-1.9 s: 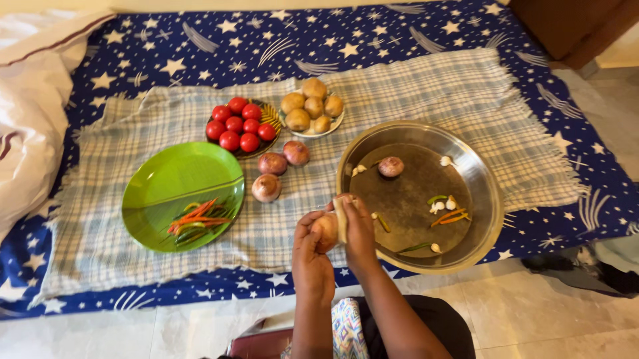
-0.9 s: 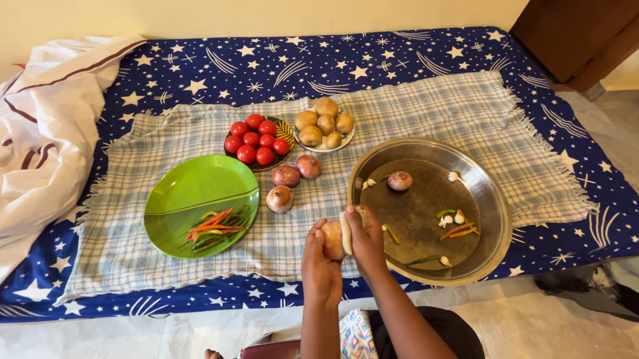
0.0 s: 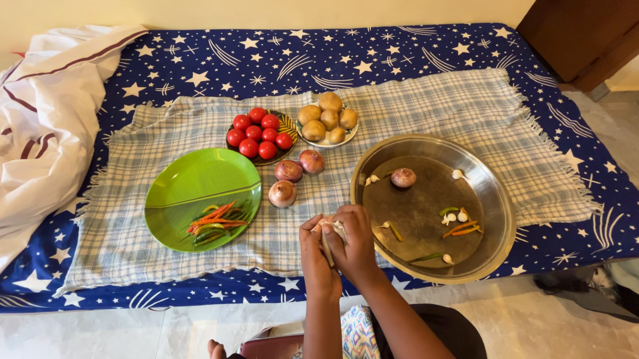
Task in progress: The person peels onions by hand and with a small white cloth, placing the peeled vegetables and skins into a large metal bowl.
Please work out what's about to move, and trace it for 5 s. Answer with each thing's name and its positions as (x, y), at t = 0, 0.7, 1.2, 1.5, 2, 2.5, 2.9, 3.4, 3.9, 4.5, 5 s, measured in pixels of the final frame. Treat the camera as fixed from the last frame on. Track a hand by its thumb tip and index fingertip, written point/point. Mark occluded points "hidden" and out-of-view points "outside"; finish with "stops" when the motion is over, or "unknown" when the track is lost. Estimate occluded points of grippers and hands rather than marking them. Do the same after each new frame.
pale red onion: (324, 229) (330, 234) (317, 225) (320, 224) (336, 240) (330, 227) (329, 225) (340, 247) (355, 248) (310, 175) (309, 174)
small white cloth: (334, 237) (349, 225) (339, 232) (336, 234) (353, 227) (353, 225) (346, 229) (352, 232) (373, 219) (461, 204) (458, 202)
left hand: (314, 228)/(320, 217) (330, 235)/(322, 221) (303, 230)/(304, 212) (313, 231)/(310, 215) (309, 233)/(325, 228) (313, 232)/(321, 214) (325, 229)/(320, 215) (320, 236)/(335, 228) (335, 238)/(348, 232) (320, 173)/(309, 166) (322, 183)/(310, 178)
right hand: (323, 225)/(333, 222) (353, 204)/(348, 210) (337, 214)/(342, 216) (326, 229)/(333, 224) (357, 207)/(351, 211) (356, 206)/(354, 210) (344, 212)/(348, 214) (342, 213)/(344, 215) (374, 200)/(375, 203) (480, 179)/(475, 175) (475, 176)/(471, 174)

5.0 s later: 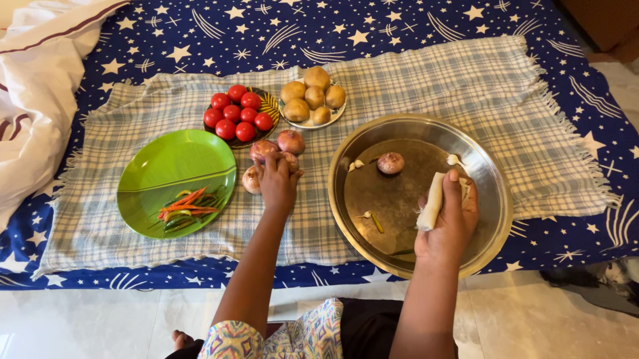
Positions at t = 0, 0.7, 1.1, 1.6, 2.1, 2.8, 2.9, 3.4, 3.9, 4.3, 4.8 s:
red onion: (390, 164) (390, 164) (390, 164) (390, 164) (390, 164) (398, 172) (387, 173) (293, 252) (291, 263) (303, 260) (309, 242)
small white cloth: (433, 201) (454, 199) (439, 201) (442, 202) (629, 313) (497, 211) (455, 199) (308, 247) (301, 265) (318, 257) (332, 254)
left hand: (302, 172)/(289, 167) (270, 184)/(235, 163) (262, 185)/(245, 165) (264, 186)/(247, 166) (381, 176)/(382, 156) (398, 183)/(395, 157) (395, 186)/(381, 162) (272, 243)/(289, 239) (271, 251)/(289, 247) (279, 248)/(298, 239) (286, 244)/(307, 228)
right hand: (453, 173)/(451, 169) (484, 172)/(476, 171) (467, 173)/(460, 171) (473, 176)/(465, 177) outside (543, 206)/(524, 199) (482, 181)/(474, 178) (306, 222)/(308, 220) (294, 243)/(297, 240) (306, 243)/(309, 240) (338, 247)/(338, 232)

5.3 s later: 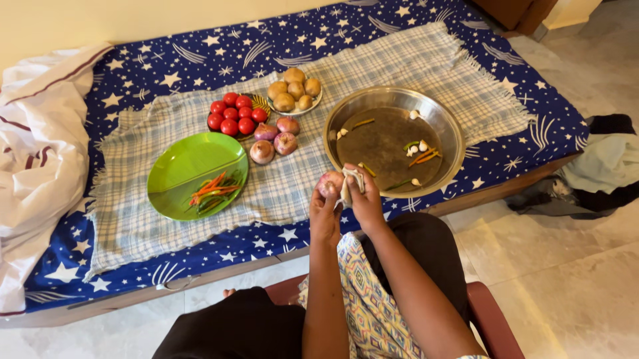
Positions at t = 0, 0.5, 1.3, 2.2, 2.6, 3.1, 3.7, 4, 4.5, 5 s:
red onion: (330, 184) (328, 184) (344, 193) (329, 184) (331, 181) (332, 186) (329, 192) (336, 192) (350, 201) (322, 199)
small white cloth: (349, 185) (348, 193) (364, 190) (348, 181) (354, 183) (354, 185) (351, 192) (356, 192) (363, 182) (350, 193)
left hand: (332, 188)/(329, 179) (331, 191)/(324, 179) (347, 201)/(339, 183) (339, 192)/(322, 180) (338, 191)/(324, 177) (339, 193)/(320, 183) (338, 195)/(322, 186) (342, 196)/(328, 185) (362, 208)/(348, 186) (334, 197)/(314, 190)
right hand: (348, 178)/(347, 167) (342, 191)/(341, 178) (363, 179)/(359, 171) (340, 182)/(339, 169) (355, 173)/(347, 168) (350, 181)/(348, 173) (349, 185)/(346, 180) (358, 180)/(351, 176) (365, 181)/(355, 180) (346, 189)/(344, 183)

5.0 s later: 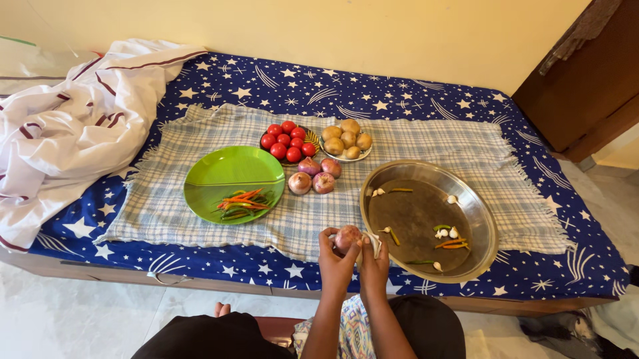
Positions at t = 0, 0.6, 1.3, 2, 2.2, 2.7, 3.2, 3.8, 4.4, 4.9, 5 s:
red onion: (347, 239) (343, 242) (346, 237) (360, 241) (362, 244) (365, 243) (344, 251) (345, 251) (338, 244) (347, 254) (349, 255)
small white cloth: (370, 244) (363, 245) (367, 246) (380, 246) (381, 245) (381, 244) (354, 250) (366, 245) (358, 249) (365, 248) (367, 248)
left hand: (358, 242)/(340, 229) (353, 244)/(341, 226) (355, 242)/(341, 226) (361, 243)/(354, 230) (362, 248)/(357, 234) (363, 244)/(359, 233) (339, 237)/(345, 238) (328, 237)/(351, 239) (323, 236)/(336, 226) (342, 250)/(351, 241) (344, 249)/(352, 240)
right hand: (369, 239)/(368, 233) (361, 241)/(361, 235) (364, 242)/(363, 234) (384, 240)/(381, 230) (384, 239)/(381, 232) (378, 241)/(380, 231) (352, 249)/(351, 237) (361, 241)/(360, 235) (351, 246)/(354, 239) (359, 246)/(359, 235) (361, 243)/(362, 235)

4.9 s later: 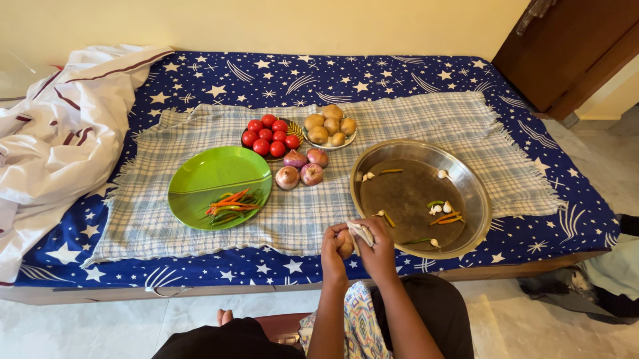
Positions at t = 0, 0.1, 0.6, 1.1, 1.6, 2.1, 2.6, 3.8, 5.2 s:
red onion: (343, 242) (345, 242) (338, 236) (330, 233) (341, 229) (356, 232) (365, 239) (333, 229) (376, 214)
small white cloth: (360, 234) (363, 233) (359, 234) (353, 235) (361, 230) (373, 224) (378, 223) (372, 230) (383, 232)
left hand: (338, 238)/(346, 228) (339, 237)/(347, 227) (321, 229)/(333, 221) (320, 229)/(320, 222) (346, 227)/(336, 215) (366, 235)/(353, 219) (375, 244)/(363, 226) (331, 227)/(319, 218) (356, 231)/(348, 216)
right hand: (354, 233)/(353, 222) (356, 229)/(356, 221) (354, 229)/(353, 222) (346, 232)/(346, 227) (353, 226)/(353, 221) (368, 220)/(368, 214) (373, 219)/(373, 214) (365, 226)/(364, 220) (378, 216)/(384, 205)

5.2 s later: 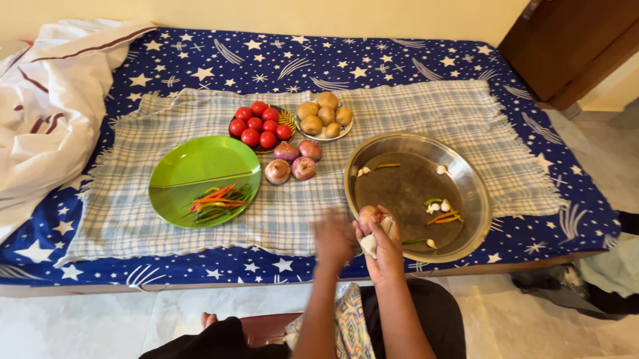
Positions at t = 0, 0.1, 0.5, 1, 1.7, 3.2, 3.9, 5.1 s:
red onion: (370, 217) (371, 216) (373, 219) (347, 224) (342, 221) (366, 246) (342, 224) (326, 223)
small white cloth: (377, 237) (379, 235) (379, 237) (361, 232) (366, 226) (381, 230) (365, 230) (349, 240)
left hand: (350, 231)/(341, 215) (374, 263)/(378, 248) (366, 260)/(363, 254) (336, 224)/(345, 216) (337, 224)/(336, 204) (365, 256)/(367, 226) (342, 236)/(327, 202) (320, 224)/(319, 208)
right hand: (372, 220)/(379, 208) (373, 219)/(382, 206) (374, 220)/(384, 206) (351, 226)/(356, 210) (364, 225)/(367, 210) (381, 222)/(373, 219) (365, 223)/(360, 215) (339, 236)/(345, 229)

